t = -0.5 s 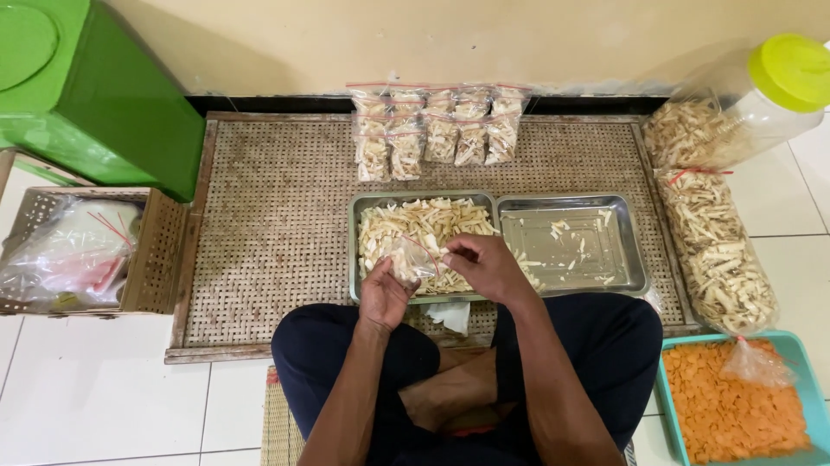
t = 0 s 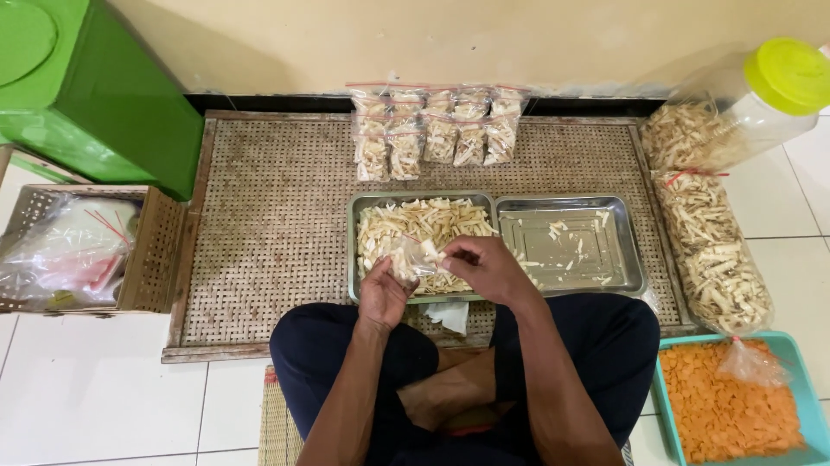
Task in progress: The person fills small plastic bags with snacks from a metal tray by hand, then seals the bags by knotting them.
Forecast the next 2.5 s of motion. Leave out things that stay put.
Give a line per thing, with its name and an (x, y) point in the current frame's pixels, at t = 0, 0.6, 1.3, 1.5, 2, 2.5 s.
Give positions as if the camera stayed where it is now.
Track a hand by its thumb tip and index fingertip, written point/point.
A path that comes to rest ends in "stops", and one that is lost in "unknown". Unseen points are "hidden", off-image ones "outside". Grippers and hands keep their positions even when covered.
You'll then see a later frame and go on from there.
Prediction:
right hand: (447, 260)/(441, 259) (441, 265)/(441, 271) (434, 232)/(430, 232) (426, 252)/(421, 247) (439, 248)/(429, 245) (448, 253)/(448, 254)

